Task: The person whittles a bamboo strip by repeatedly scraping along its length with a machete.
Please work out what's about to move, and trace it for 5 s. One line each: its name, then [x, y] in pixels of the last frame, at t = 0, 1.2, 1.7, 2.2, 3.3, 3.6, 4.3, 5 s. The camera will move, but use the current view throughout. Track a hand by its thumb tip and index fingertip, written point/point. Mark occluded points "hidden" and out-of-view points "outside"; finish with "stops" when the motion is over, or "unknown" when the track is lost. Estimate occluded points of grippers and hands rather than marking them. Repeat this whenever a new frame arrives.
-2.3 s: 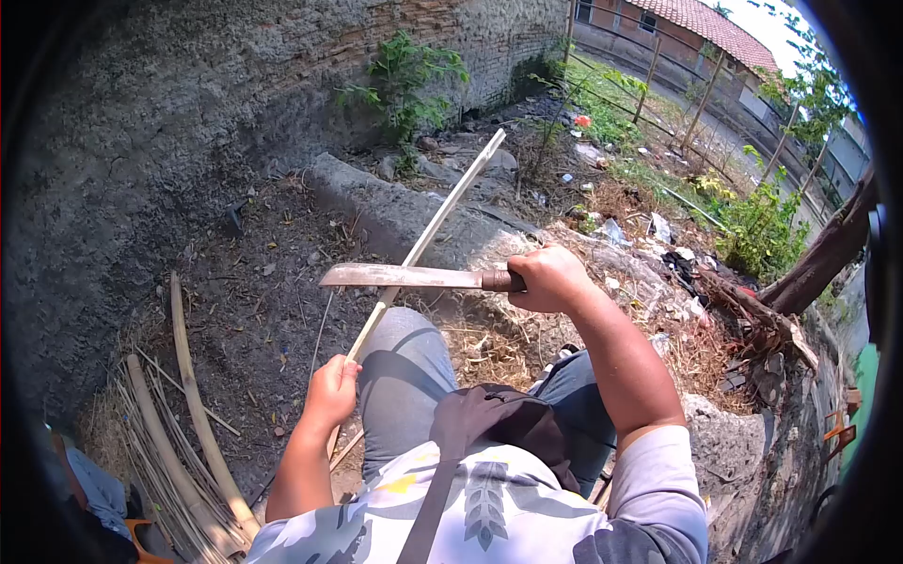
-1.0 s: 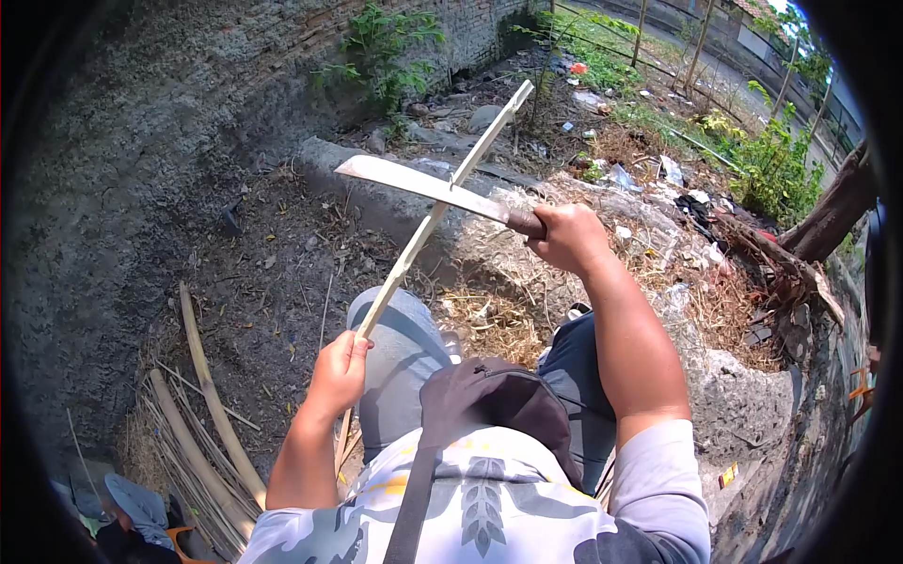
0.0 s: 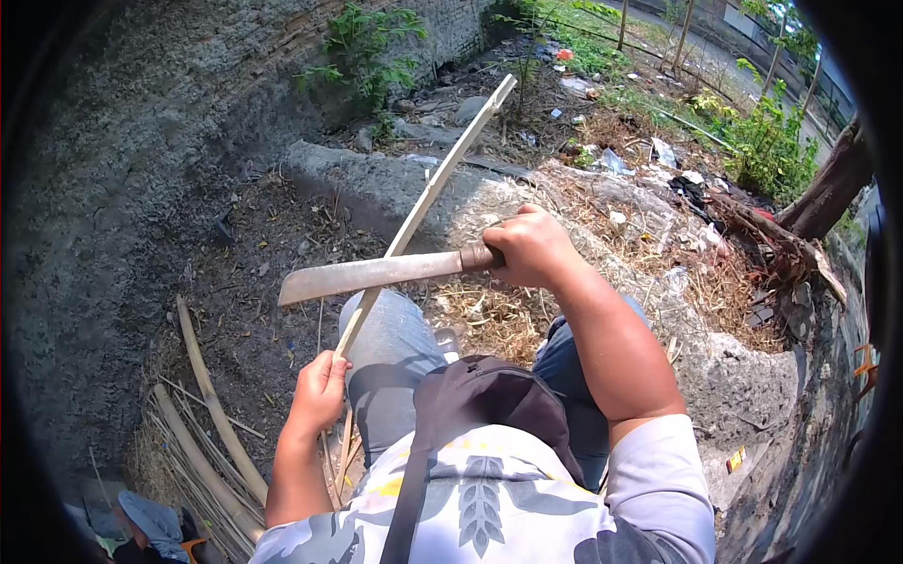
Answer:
machete with brown handle: [395, 271] [437, 198] [440, 180] [415, 237] [434, 135] [410, 219] [393, 259] [449, 172]
long pale bamboo strip: [394, 251] [396, 255] [400, 270] [399, 269] [360, 241] [385, 265] [391, 281] [396, 266]
left hand: [341, 361]/[346, 368] [345, 367]/[349, 376] [337, 382]/[339, 391] [346, 374]/[348, 384] [316, 356]/[316, 363] [317, 374]/[319, 380] [337, 375]/[340, 382] [324, 377]/[326, 387]
right hand: [499, 262]/[499, 252] [534, 236]/[537, 226] [530, 223]/[536, 212] [511, 250]/[518, 240] [525, 204]/[537, 196] [511, 225]/[521, 218] [493, 264]/[497, 252] [522, 234]/[527, 220]

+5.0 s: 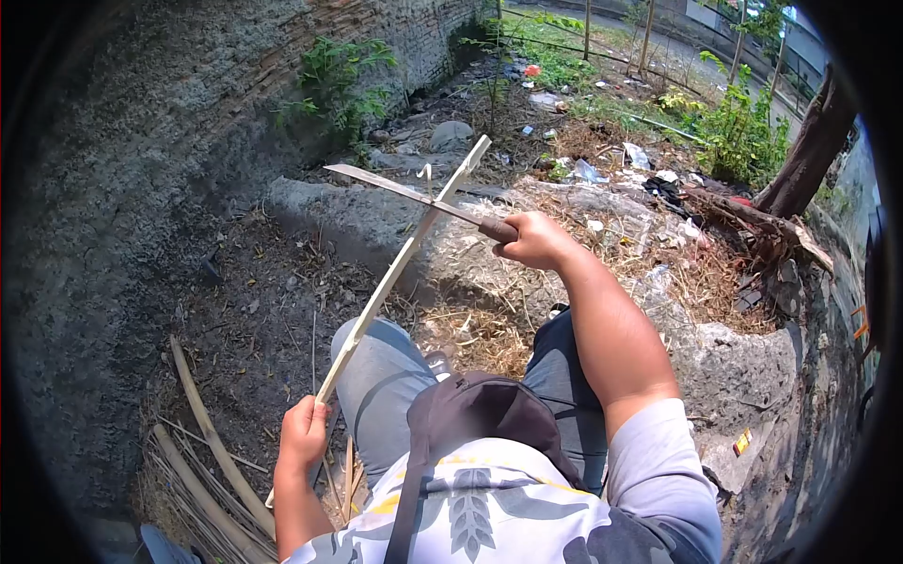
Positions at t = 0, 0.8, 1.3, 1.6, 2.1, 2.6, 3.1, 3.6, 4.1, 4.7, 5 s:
machete with brown handle: [423, 199] [429, 192] [395, 271] [450, 181] [417, 248] [442, 194] [435, 225] [451, 204] [445, 204] [421, 222] [414, 263]
long pale bamboo strip: [381, 293] [381, 304] [377, 297] [374, 303] [377, 317] [368, 312] [372, 320] [367, 319] [367, 315] [367, 301] [368, 302]
left hand: [321, 404]/[324, 413] [323, 411]/[327, 421] [328, 390]/[332, 400] [316, 402]/[316, 413] [321, 406]/[322, 414] [304, 413]/[306, 422] [317, 411]/[319, 420] [310, 419]/[313, 430] [308, 415]/[310, 433] [323, 395]/[323, 412] [316, 388]/[313, 405]
right hand: [497, 251]/[502, 237] [508, 240]/[514, 230] [491, 260]/[492, 252] [532, 224]/[530, 215] [510, 268]/[505, 259] [524, 235]/[521, 227] [517, 255]/[516, 247] [529, 235]/[526, 226] [510, 258]/[519, 250] [501, 262]/[501, 251] [512, 261]/[508, 252]

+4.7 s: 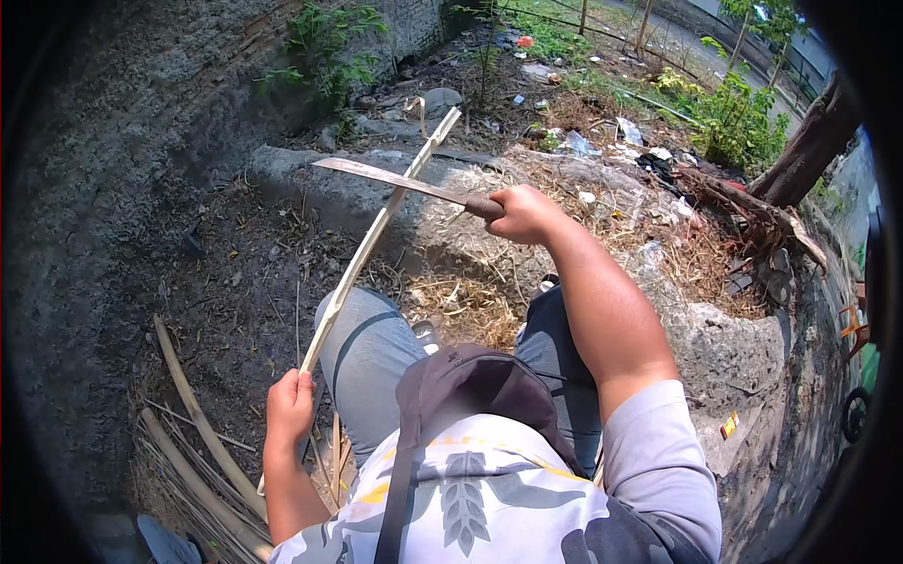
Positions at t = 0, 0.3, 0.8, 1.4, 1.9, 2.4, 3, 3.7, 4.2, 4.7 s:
machete with brown handle: [411, 185] [402, 228] [469, 138] [467, 140] [538, 116] [369, 226] [377, 232] [365, 219] [369, 223] [376, 212]
long pale bamboo strip: [353, 269] [353, 271] [360, 284] [341, 285] [332, 274] [349, 247] [364, 258] [366, 251] [376, 259] [372, 263]
left hand: [307, 372]/[308, 390] [300, 364]/[297, 382] [300, 378]/[298, 393] [278, 390]/[276, 406] [283, 379]/[285, 395] [328, 301]/[332, 323] [353, 291]/[358, 308] [348, 297]/[349, 309] [358, 304]/[360, 317] [347, 323]/[351, 335]
right hand: [495, 228]/[495, 217] [507, 228]/[503, 219] [537, 196]/[537, 187] [541, 192]/[538, 183] [547, 187]/[554, 190] [471, 234]/[473, 222] [476, 224]/[481, 216] stops

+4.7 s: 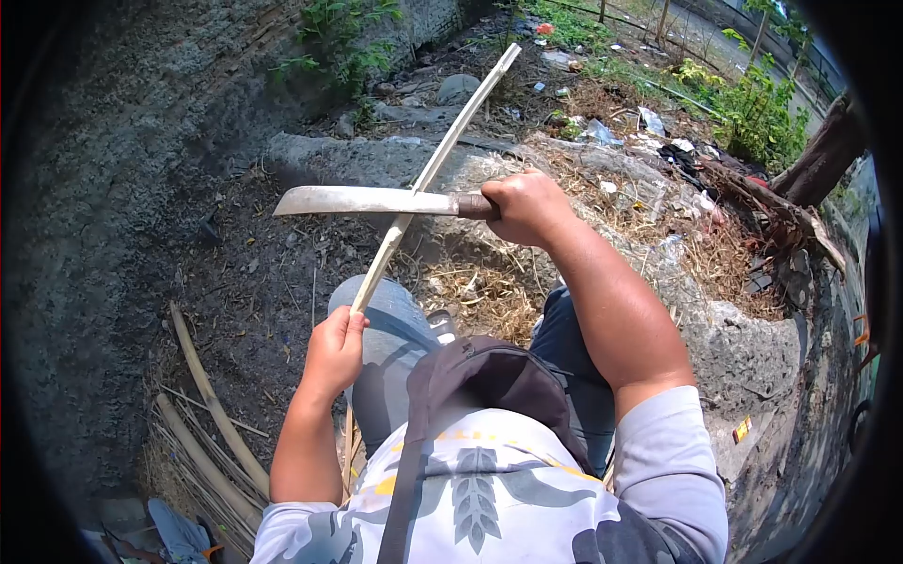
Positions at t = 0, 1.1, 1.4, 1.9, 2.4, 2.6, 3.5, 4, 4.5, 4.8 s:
machete with brown handle: [389, 200] [392, 224] [420, 172] [420, 176] [399, 241] [439, 159] [442, 156] [452, 138] [407, 219] [463, 149]
long pale bamboo strip: [385, 252] [399, 256] [394, 254] [393, 258] [406, 260] [399, 257] [388, 247] [374, 250] [375, 252] [367, 264]
left hand: [358, 314]/[363, 326] [366, 317]/[371, 328] [352, 331]/[356, 341] [346, 339]/[351, 350] [357, 335]/[360, 345] [342, 352]/[346, 361] [336, 342]/[342, 350] [326, 344]/[327, 362] [326, 342]/[325, 356] [312, 361]/[311, 372]
right hand: [493, 216]/[499, 208] [498, 224]/[496, 219] [519, 203]/[519, 194] [521, 204]/[516, 196] [507, 232]/[498, 221] [530, 201]/[526, 192] [530, 199]/[529, 189] [545, 183]/[542, 172] [519, 221]/[512, 212] [548, 193]/[545, 185]

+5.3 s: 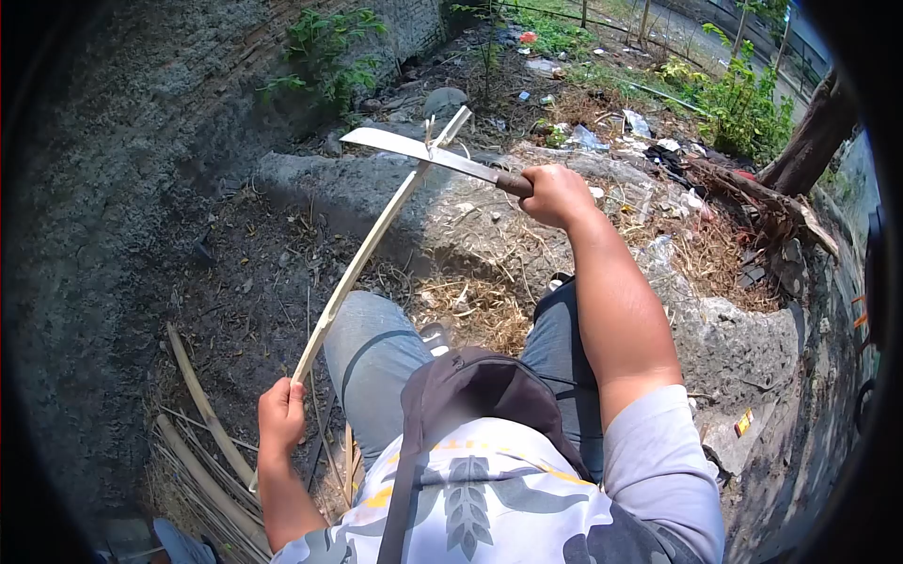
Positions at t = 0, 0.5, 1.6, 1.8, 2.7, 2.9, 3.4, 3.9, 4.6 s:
machete with brown handle: [440, 157] [400, 232] [497, 92] [462, 110] [447, 135] [441, 146] [547, 100] [431, 148] [398, 213]
long pale bamboo strip: [347, 281] [361, 277] [356, 265] [358, 267] [353, 260] [355, 261] [318, 279] [359, 265] [371, 268]
left hand: [299, 382]/[300, 393] [312, 374]/[313, 385] [310, 371]/[312, 381] [312, 370]/[313, 380] [304, 378]/[307, 387] [306, 376]/[309, 386] [281, 395]/[286, 414] [314, 368]/[313, 384] [322, 370]/[323, 388]
right hand: [528, 204]/[524, 195] [498, 231]/[497, 222] [533, 180]/[541, 177] [518, 186]/[531, 178] [529, 190]/[533, 179] [526, 193]/[532, 182] [554, 171]/[559, 172] [510, 209]/[512, 201] [503, 217]/[500, 207]

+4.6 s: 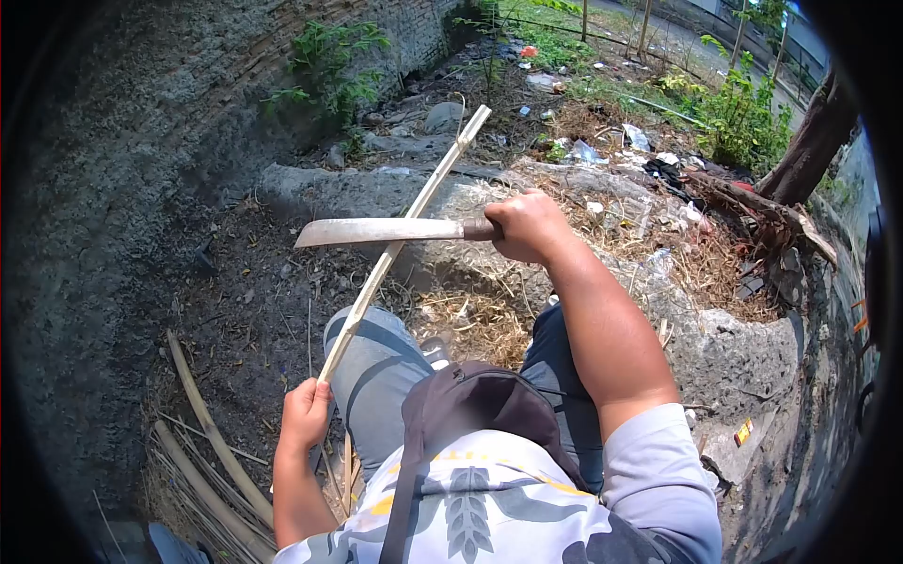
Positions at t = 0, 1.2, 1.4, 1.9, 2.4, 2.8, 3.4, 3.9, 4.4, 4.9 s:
machete with brown handle: [401, 228] [420, 186] [414, 200] [413, 191] [469, 144] [408, 213] [407, 194] [389, 231] [384, 258] [390, 247]
long pale bamboo strip: [374, 282] [375, 280] [365, 278] [370, 258] [400, 253] [390, 253] [383, 259] [383, 274] [385, 279] [389, 287]
left hand: [324, 382]/[324, 400] [325, 380]/[326, 396] [319, 381]/[321, 398] [335, 342]/[339, 359] [358, 331]/[361, 348] [348, 338]/[352, 356] [347, 347]/[352, 365] [346, 362]/[350, 378] [348, 371]/[352, 384] [348, 378]/[352, 392]
right hand: [504, 234]/[501, 224] [517, 223]/[516, 214] [515, 224]/[514, 214] [511, 226]/[512, 217] [539, 207]/[537, 196] [519, 225]/[517, 216] [513, 224]/[512, 214] [498, 238]/[496, 231] [489, 246]/[488, 239] [494, 248]/[495, 238]

